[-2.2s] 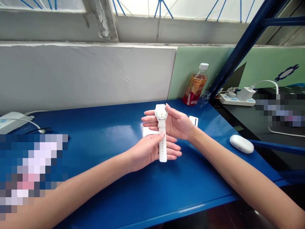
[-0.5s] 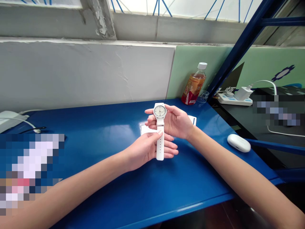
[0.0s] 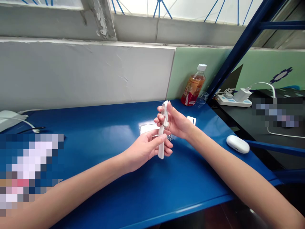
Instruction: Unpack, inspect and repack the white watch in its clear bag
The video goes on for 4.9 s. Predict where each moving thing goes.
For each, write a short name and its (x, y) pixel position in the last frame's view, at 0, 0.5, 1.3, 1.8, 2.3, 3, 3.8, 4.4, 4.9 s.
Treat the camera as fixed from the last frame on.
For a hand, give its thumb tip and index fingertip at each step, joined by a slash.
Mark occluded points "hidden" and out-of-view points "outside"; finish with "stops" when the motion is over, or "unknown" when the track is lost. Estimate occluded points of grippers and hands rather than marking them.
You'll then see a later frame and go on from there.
white wristwatch: (164, 116) (163, 118) (163, 118) (163, 118) (163, 118) (167, 112) (158, 123) (161, 125) (161, 126)
left hand: (169, 134)/(171, 135) (168, 135)/(175, 144) (170, 139)/(180, 144) (168, 137)/(178, 143) (168, 136)/(178, 143) (157, 122)/(169, 124) (172, 138)/(174, 139) (171, 135)/(175, 140) (171, 134)/(171, 139)
right hand: (164, 100)/(160, 111) (157, 116)/(146, 111) (160, 106)/(145, 108) (164, 104)/(145, 107) (167, 101)/(146, 107) (172, 94)/(161, 102) (156, 113)/(146, 118) (166, 100)/(146, 114) (168, 100)/(146, 117)

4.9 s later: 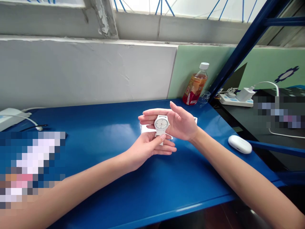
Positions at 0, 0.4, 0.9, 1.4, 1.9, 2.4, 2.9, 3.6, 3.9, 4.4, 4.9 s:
white wristwatch: (162, 125) (162, 124) (162, 125) (147, 102) (156, 123) (156, 124) (165, 120) (168, 120) (163, 124) (160, 126) (159, 126)
clear plastic bag with white label: (150, 130) (150, 130) (150, 130) (150, 130) (150, 130) (150, 130) (159, 133) (157, 126) stops
left hand: (172, 133)/(172, 138) (172, 132)/(171, 136) (170, 131)/(171, 136) (156, 114)/(156, 118) (152, 126)/(154, 117) (155, 128)/(156, 112) (160, 142)/(156, 114) (155, 131)/(153, 113) (156, 132)/(157, 121) stops
right hand: (169, 99)/(147, 115) (170, 99)/(147, 115) (170, 100)/(147, 116) (173, 95)/(158, 98) (161, 119)/(159, 120) (162, 121)/(159, 120) (171, 113)/(171, 115) (175, 115)/(172, 114) (169, 121)/(168, 120) (166, 126)/(166, 126) (171, 124)/(163, 120)

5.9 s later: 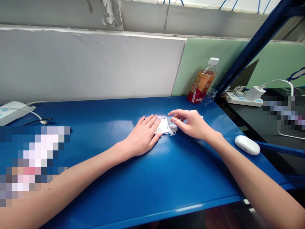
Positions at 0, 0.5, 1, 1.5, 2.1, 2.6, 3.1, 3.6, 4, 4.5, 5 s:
white wristwatch: hidden hidden hidden hidden hidden hidden hidden hidden (165, 126) (170, 121) (170, 121)
clear plastic bag with white label: (163, 127) (162, 126) (161, 127) (162, 127) (161, 127) (161, 128) (162, 127) (164, 127) (164, 129) (168, 123) (170, 125)
left hand: (161, 134)/(161, 121) (161, 134)/(161, 121) (162, 134)/(162, 122) (162, 134)/(161, 122) (161, 135)/(162, 122) (161, 135)/(161, 121) (161, 135)/(161, 120) (161, 135)/(164, 120) (160, 137)/(169, 122) (159, 132)/(163, 118) (153, 124)/(155, 115)
right hand: (173, 120)/(168, 117) (167, 131)/(165, 127) (168, 129)/(164, 131) (170, 127)/(162, 131) (168, 132)/(162, 133) (169, 134)/(163, 131) (168, 127)/(164, 125) (174, 121)/(165, 116) (173, 124)/(168, 120) (177, 111)/(175, 112) (175, 112)/(174, 113)

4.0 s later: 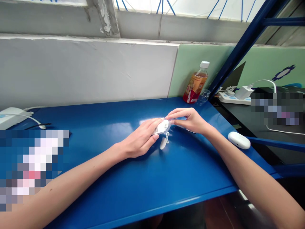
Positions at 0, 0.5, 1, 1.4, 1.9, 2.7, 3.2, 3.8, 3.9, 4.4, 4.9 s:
white wristwatch: (163, 126) (167, 120) (167, 121) (165, 125) (164, 127) (163, 128) (164, 129) stops
clear plastic bag with white label: (162, 128) (166, 123) (167, 124) (165, 128) (164, 130) (164, 131) (164, 132) stops
left hand: (158, 136)/(166, 122) (157, 132)/(160, 118) (151, 124)/(153, 116) (149, 126)/(153, 127) (152, 127)/(153, 128) (165, 144)/(160, 121) (165, 142)/(159, 121) (164, 142)/(159, 123) (164, 143)/(159, 123) (165, 148)/(162, 122) (165, 147)/(162, 122)
right hand: (170, 124)/(165, 120) (173, 111)/(172, 113) (172, 112)/(171, 114) (169, 117)/(169, 118) (169, 119)/(169, 119) (171, 134)/(166, 119) (170, 147)/(166, 119) (172, 149)/(167, 119) stops

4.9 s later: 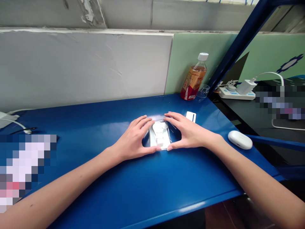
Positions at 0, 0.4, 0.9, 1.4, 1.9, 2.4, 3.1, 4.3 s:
right hand: (168, 152)/(162, 120) (167, 151)/(162, 119) (166, 152)/(161, 119) (166, 152)/(161, 119) (167, 151)/(162, 120) (168, 147)/(163, 119) (169, 147)/(163, 118) (169, 139)/(164, 121)

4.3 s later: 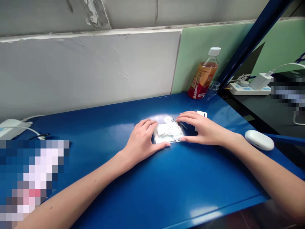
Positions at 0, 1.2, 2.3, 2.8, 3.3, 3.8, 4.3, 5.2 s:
left hand: (169, 146)/(161, 126) (162, 144)/(156, 126) (163, 148)/(157, 124) (161, 138)/(158, 127) (157, 134)/(159, 116) (162, 140)/(160, 122) (164, 147)/(159, 126) (163, 145)/(158, 127)
right hand: (181, 141)/(174, 122) (182, 142)/(175, 120) (182, 141)/(175, 121) (181, 136)/(173, 126) (182, 125)/(178, 119) (182, 136)/(175, 121) (180, 141)/(175, 121) (181, 142)/(176, 122)

